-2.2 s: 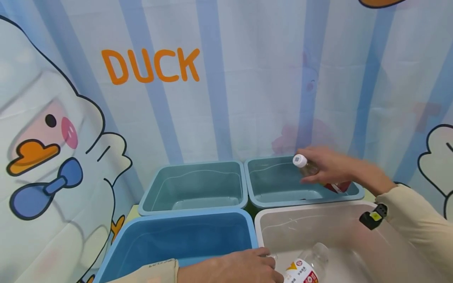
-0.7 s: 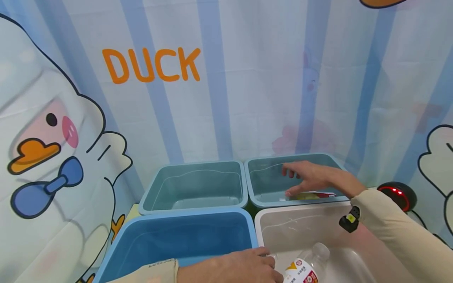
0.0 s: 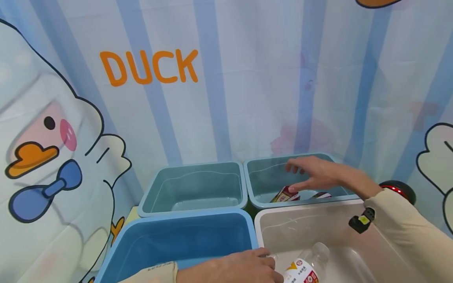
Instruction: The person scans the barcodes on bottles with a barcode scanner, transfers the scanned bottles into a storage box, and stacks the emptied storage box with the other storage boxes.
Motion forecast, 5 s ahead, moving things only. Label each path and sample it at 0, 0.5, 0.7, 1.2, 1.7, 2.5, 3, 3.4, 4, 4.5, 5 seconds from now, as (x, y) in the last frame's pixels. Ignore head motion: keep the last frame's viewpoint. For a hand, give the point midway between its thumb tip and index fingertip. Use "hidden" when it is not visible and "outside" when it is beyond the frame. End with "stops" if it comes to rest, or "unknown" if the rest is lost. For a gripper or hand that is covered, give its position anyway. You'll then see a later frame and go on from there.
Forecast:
clear bottle with white and yellow label: (306, 269) (306, 269) (306, 269) (306, 269) (306, 269) (303, 270) (303, 269) (302, 260) (307, 242) (300, 218) (302, 203)

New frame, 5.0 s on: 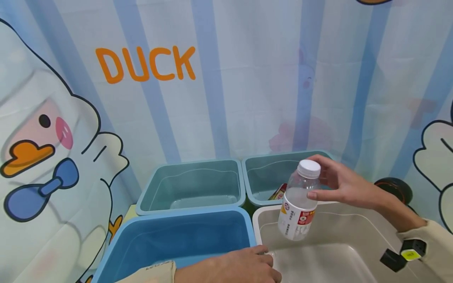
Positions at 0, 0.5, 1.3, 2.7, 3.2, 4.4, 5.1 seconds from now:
clear bottle with white and yellow label: (299, 201) (311, 193) (322, 179) (372, 150) (380, 153) (384, 177) (385, 181)
right hand: (297, 176) (301, 164) (308, 153) (356, 127) (364, 131) (369, 156) (368, 161)

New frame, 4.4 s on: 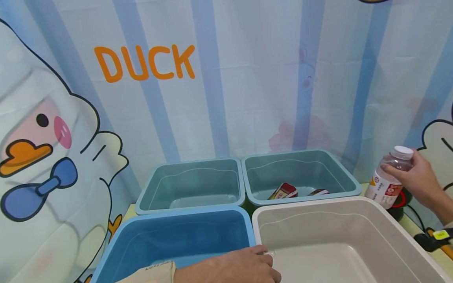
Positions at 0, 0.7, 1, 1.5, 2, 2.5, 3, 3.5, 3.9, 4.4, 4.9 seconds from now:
clear bottle with white and yellow label: (388, 179) (389, 184) (389, 185) (388, 184) (388, 182) (387, 184) (386, 185) (388, 181) (391, 180) (392, 180) (396, 173)
right hand: (372, 157) (371, 163) (370, 164) (372, 163) (371, 162) (369, 164) (368, 166) (373, 161) (378, 160) (379, 161) (383, 152)

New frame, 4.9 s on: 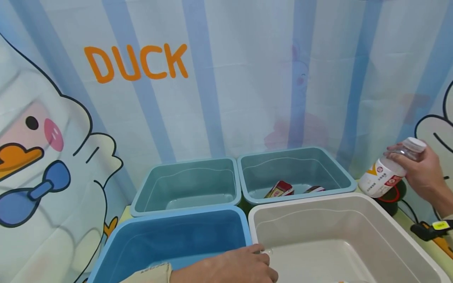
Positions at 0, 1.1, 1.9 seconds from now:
clear bottle with white and yellow label: (389, 169) (351, 142) (293, 149)
right hand: (377, 148) (337, 119) (282, 126)

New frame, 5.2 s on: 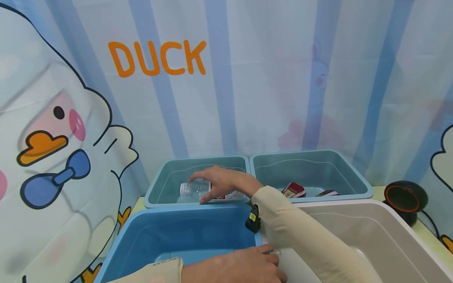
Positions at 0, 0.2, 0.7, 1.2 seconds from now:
clear bottle with white and yellow label: (212, 190) (212, 191) (204, 196) (204, 196)
right hand: (197, 188) (197, 189) (203, 181) (227, 172)

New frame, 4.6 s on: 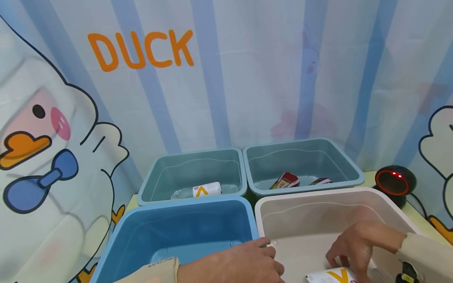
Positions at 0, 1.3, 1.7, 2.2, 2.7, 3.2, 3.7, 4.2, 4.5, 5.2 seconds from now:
clear bottle with white and yellow label: (343, 277) (320, 224) (317, 213) (315, 201) (321, 184) (337, 167) (351, 152) (355, 141) (355, 137) (365, 129)
right hand: (336, 267) (319, 211) (314, 199) (312, 187) (318, 171) (329, 144) (333, 129) (332, 117) (337, 111) (347, 105)

